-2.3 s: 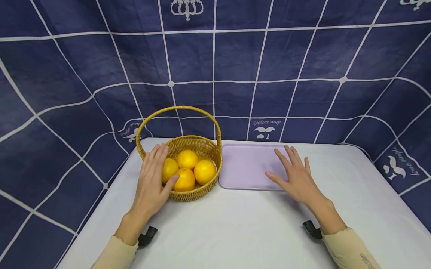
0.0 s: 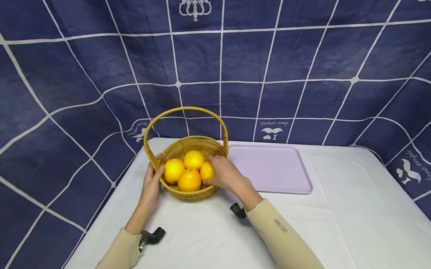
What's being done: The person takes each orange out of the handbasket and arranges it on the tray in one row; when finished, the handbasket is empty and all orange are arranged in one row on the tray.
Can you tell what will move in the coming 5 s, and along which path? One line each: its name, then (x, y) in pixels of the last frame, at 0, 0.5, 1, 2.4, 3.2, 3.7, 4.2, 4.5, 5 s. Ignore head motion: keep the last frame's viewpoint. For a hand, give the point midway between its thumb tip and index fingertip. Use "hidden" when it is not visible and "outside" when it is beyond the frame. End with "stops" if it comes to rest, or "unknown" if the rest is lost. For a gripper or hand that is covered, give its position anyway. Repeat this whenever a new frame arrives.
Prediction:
orange: (209, 172) (211, 167) (222, 158) (238, 158) (234, 154) stops
right hand: (202, 172) (204, 167) (215, 159) (235, 154) (234, 154) (236, 149) (228, 145) (220, 150) (204, 161)

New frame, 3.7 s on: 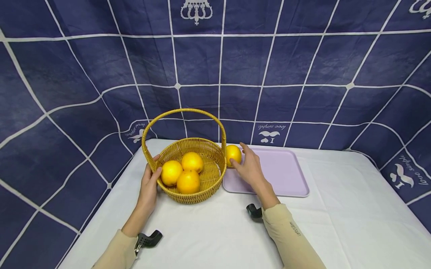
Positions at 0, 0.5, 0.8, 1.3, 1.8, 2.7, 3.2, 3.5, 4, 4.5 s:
orange: (189, 182) (189, 182) (189, 182) (189, 182) (187, 182) (187, 175) (207, 167) (221, 164) (242, 152) (253, 152)
right hand: (234, 151) (227, 147) (219, 152) (203, 163) (184, 176) (179, 176) (200, 166) (216, 164) (238, 151) (250, 150)

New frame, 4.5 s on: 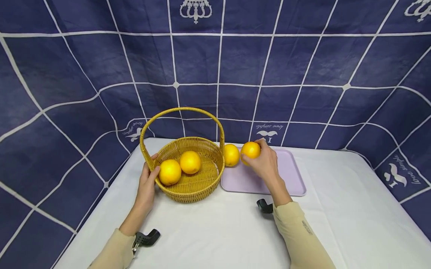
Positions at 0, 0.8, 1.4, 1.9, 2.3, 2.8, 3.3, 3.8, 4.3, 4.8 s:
orange: (190, 162) (190, 162) (190, 162) (190, 162) (190, 162) (190, 162) (190, 162) (188, 162) (191, 163) (200, 160)
right hand: (248, 149) (249, 152) (249, 148) (237, 147) (223, 154) (205, 158) (189, 153) (182, 158) (186, 160) (194, 159)

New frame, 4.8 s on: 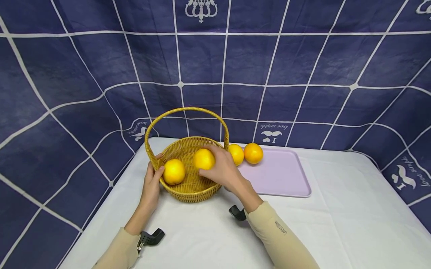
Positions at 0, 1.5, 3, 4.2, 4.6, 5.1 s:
orange: (204, 160) (270, 143) (273, 155) stops
right hand: (198, 159) (268, 140) (256, 140) (215, 159) (193, 160) (170, 164)

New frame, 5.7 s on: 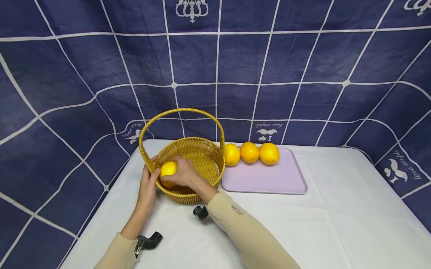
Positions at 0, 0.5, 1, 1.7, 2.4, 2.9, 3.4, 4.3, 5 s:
orange: (170, 173) (175, 170) (192, 168) (234, 163) (280, 146) (290, 151) (290, 155) stops
right hand: (162, 171) (169, 170) (185, 168) (229, 161) (280, 144) (291, 147) (291, 152) (294, 150) (295, 154)

